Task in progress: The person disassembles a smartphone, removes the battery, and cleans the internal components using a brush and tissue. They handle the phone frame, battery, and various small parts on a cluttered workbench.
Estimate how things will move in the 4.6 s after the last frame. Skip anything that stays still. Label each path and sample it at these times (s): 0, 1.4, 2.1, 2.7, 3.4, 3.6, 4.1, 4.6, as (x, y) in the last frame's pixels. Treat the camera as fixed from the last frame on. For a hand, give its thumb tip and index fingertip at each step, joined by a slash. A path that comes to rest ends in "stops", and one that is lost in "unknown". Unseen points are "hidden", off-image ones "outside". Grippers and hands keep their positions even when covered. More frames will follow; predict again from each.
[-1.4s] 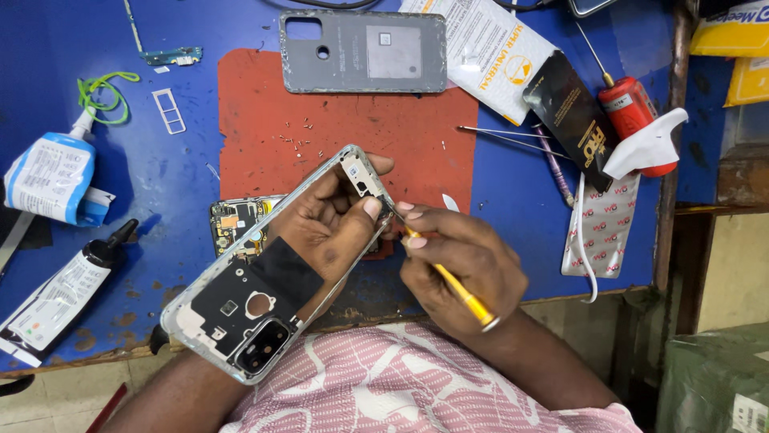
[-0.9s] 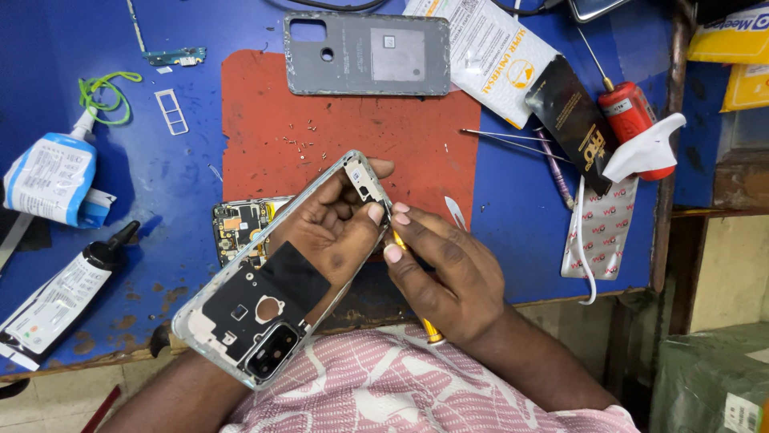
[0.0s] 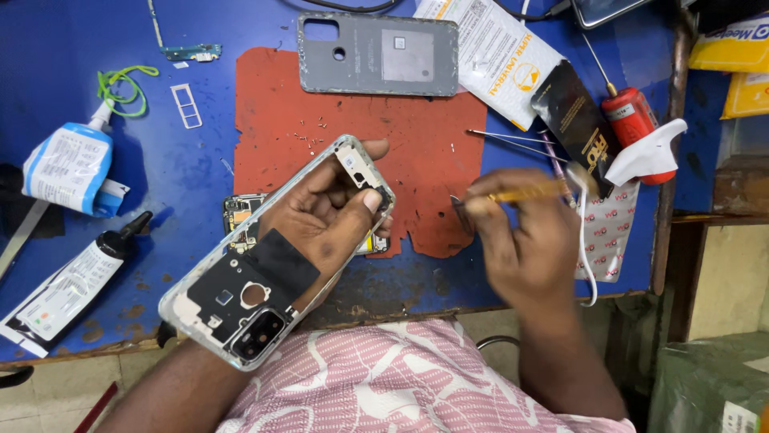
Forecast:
silver phone mid-frame: (279, 253) (308, 258) (295, 246) (363, 199) (347, 177) (343, 176) (342, 181) (343, 186)
gold precision screwdriver: (514, 194) (483, 167) stops
small black speaker module: hidden hidden hidden (456, 199) (429, 197) (424, 186) (425, 191) (421, 192)
left hand: (374, 202)/(380, 149) (404, 219)/(413, 168) (394, 217)/(404, 160) (126, 66)/(214, 65) (425, 186)/(416, 165) (422, 176)/(410, 166) (408, 187)/(405, 162) (405, 178)/(394, 168)
right hand: (463, 195)/(476, 190) (415, 202)/(416, 184) (416, 196)/(411, 183) (467, 180)/(481, 196) (451, 204)/(452, 200) (441, 192)/(469, 138) (442, 182)/(471, 134) (439, 183)/(458, 134)

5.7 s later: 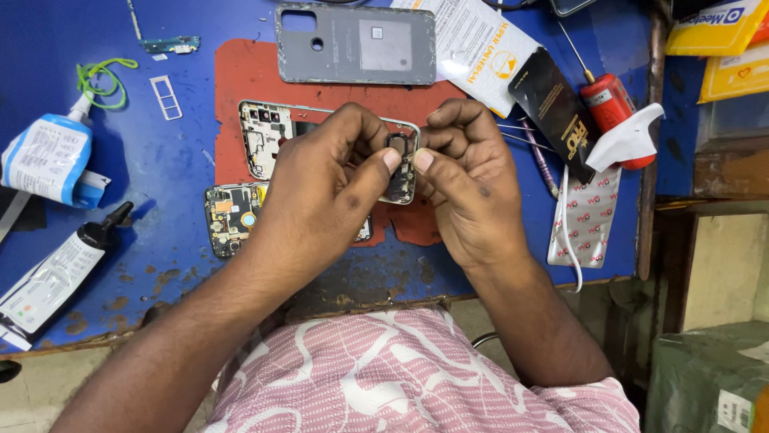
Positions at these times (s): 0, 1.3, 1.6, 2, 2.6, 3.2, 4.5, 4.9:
silver phone mid-frame: (327, 153) (404, 71) (402, 65) stops
small black speaker module: (400, 167) (344, 170) (366, 191) (346, 190) (320, 167) (347, 189) (336, 186) (306, 182)
metal tweezers: (519, 135) (519, 135) (519, 135) (500, 131) (518, 151) (469, 189) (487, 171) (441, 161)
left hand: (389, 154)/(380, 156) (327, 159)/(336, 146) (351, 181)/(358, 168) (341, 188)/(337, 169) (312, 213)/(319, 194) (349, 212)/(349, 171) (342, 207)/(339, 182) (311, 204)/(307, 168)
right hand: (423, 155)/(439, 119) (490, 101)/(505, 75) (414, 171)/(408, 156) (514, 109)/(509, 99) (508, 155)/(520, 137) (452, 196)/(479, 173) (483, 179)/(464, 157) (431, 178)/(445, 160)

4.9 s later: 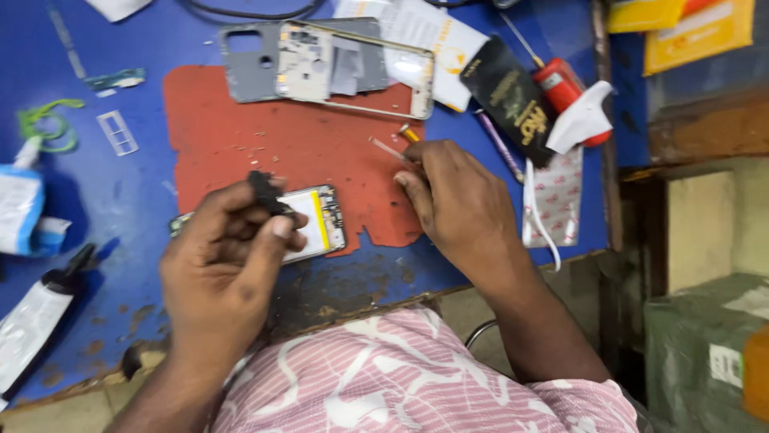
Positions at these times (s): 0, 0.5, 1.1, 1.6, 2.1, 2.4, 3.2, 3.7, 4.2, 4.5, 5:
small black speaker module: (275, 200) (269, 195) (287, 182) (301, 185) (301, 188) (300, 188) (293, 194) stops
metal tweezers: (408, 161) (429, 162) stops
red rotary glue-remover tool: (571, 101) (572, 102) (500, 159) (432, 197) (430, 203) (431, 204) (430, 203) (433, 201) (428, 207) (427, 209) (422, 211)
white tissue: (580, 119) (567, 138) stops
left hand: (283, 222)/(275, 185) (278, 222)/(265, 175) (295, 217)/(290, 166) (298, 222)/(292, 170) (299, 221)/(294, 172) (298, 223)/(293, 171) (282, 205)/(284, 181) (284, 203)/(286, 179) stops
right hand: (402, 179)/(413, 160) (554, 118)/(576, 80) (457, 170)/(510, 113) (403, 204)/(418, 169) (403, 212)/(412, 172) (405, 217)/(416, 174) (408, 212)/(414, 173) (411, 213)/(416, 173) (412, 216)/(413, 181) (411, 224)/(410, 185) (406, 221)/(407, 185)

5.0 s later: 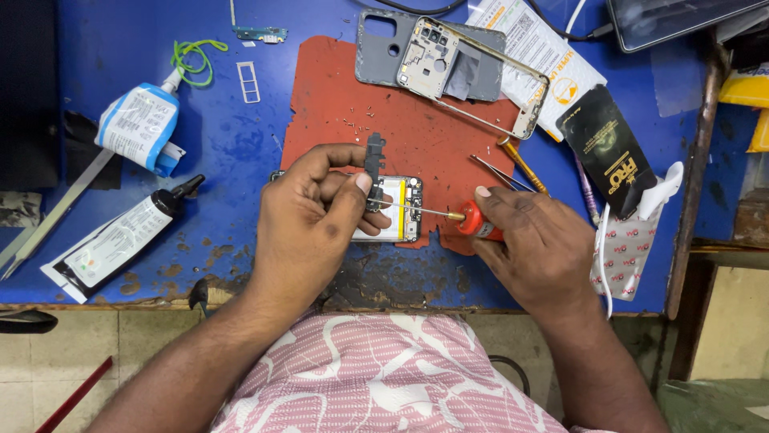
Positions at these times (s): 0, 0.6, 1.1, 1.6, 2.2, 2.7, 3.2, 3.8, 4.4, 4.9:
small black speaker module: (374, 171) (372, 170) (367, 165) (371, 167) (373, 171) (334, 143) (347, 158) (461, 231) (441, 166) (441, 166)
red rotary glue-remover tool: (495, 224) (495, 226) (488, 228) (491, 227) (494, 227) (610, 200) (633, 201) (655, 218) stops
left hand: (363, 179)/(368, 156) (358, 178)/(365, 158) (358, 171)/(361, 149) (361, 175)/(364, 154) (363, 176)/(368, 155) (336, 174)/(330, 124) (338, 188)/(339, 131) (432, 258)/(430, 220) (356, 249)/(367, 179) (343, 252)/(352, 188)
right hand: (466, 230)/(483, 196) (464, 229)/(483, 197) (456, 238)/(474, 200) (464, 237)/(477, 200) (467, 234)/(479, 199) (571, 200)/(619, 171) (607, 187)/(651, 175) (460, 226)/(471, 188) (460, 163)/(456, 134) (546, 187)/(556, 177)

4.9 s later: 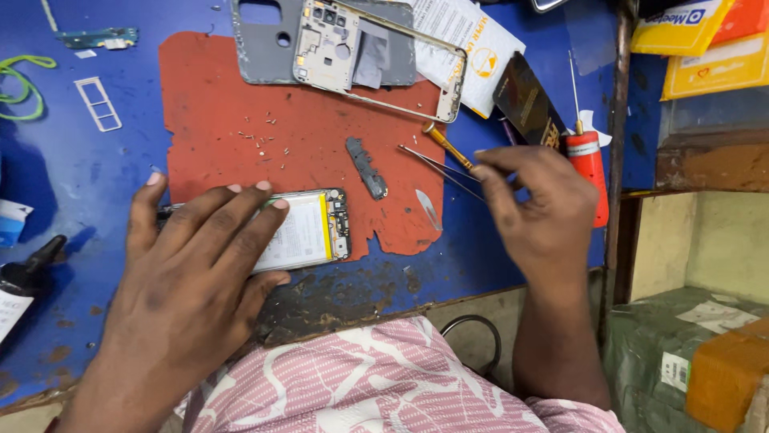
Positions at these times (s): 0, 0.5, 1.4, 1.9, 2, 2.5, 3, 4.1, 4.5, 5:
metal tweezers: (451, 174) (487, 173) (479, 204) (458, 186) (454, 177) (435, 203) stops
phone body with circuit board: (255, 233) (255, 234) (264, 236) (264, 236) (263, 236) (259, 239) (249, 234) (294, 249) (303, 248) (267, 224)
yellow-edged phone battery: (282, 232) (282, 232) (281, 234) (284, 233) (283, 234) (280, 239) (277, 249) (303, 274) (311, 273) (288, 250)
left hand: (279, 276)/(273, 205) (278, 279)/(273, 211) (231, 285)/(207, 219) (219, 295)/(180, 208) (231, 293)/(185, 208) (256, 287)/(174, 216) (215, 274)/(165, 170) (324, 266)/(327, 238) (322, 269)/(329, 239) (292, 264)/(299, 214)
right hand: (483, 166)/(491, 154) (471, 172)/(484, 168) (461, 191)/(462, 186) (456, 187)/(464, 177) (458, 183)/(469, 170) (387, 231)/(405, 185) (302, 276)/(309, 204) (331, 213)/(323, 209) (346, 208)/(341, 208) (334, 238)/(338, 188)

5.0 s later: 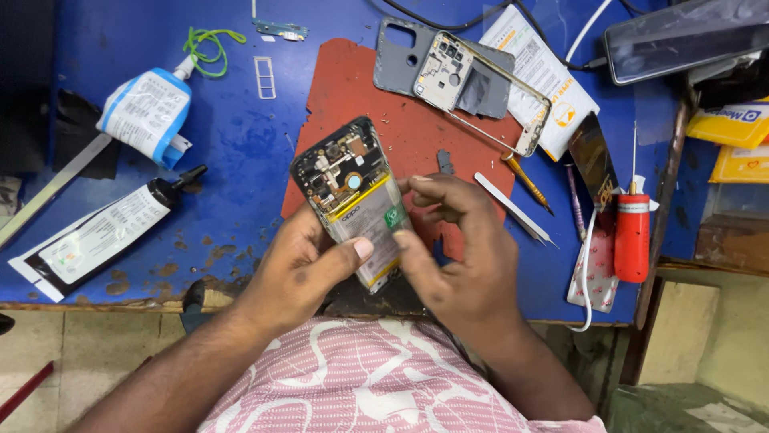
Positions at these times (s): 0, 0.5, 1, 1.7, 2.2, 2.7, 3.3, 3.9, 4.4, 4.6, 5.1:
phone body with circuit board: (354, 204) (345, 205) (337, 207) (332, 225) (342, 224) (338, 231) (340, 239) (338, 234) (304, 195) (298, 190) (278, 196)
yellow-edged phone battery: (368, 230) (364, 231) (358, 231) (355, 251) (354, 251) (345, 257) (345, 265) (344, 265) (321, 289) (328, 282) (337, 260)
left hand: (360, 247)/(373, 206) (357, 249)/(371, 223) (368, 239)/(376, 184) (347, 253)/(356, 159) (261, 216)/(375, 163) (264, 184)/(378, 172) (273, 189)/(384, 183) (272, 190)/(379, 179) (230, 230)/(321, 124) (245, 259)/(296, 123) (263, 282)/(246, 127)
right hand: (405, 230)/(424, 187) (397, 208)/(418, 180) (385, 214)/(406, 211) (401, 215)/(404, 216) (359, 264)/(407, 243) (372, 249)/(401, 254) (374, 260)/(408, 266) (380, 259)/(404, 269) (304, 348)/(357, 320) (328, 292)/(341, 248) (349, 259)/(357, 235)

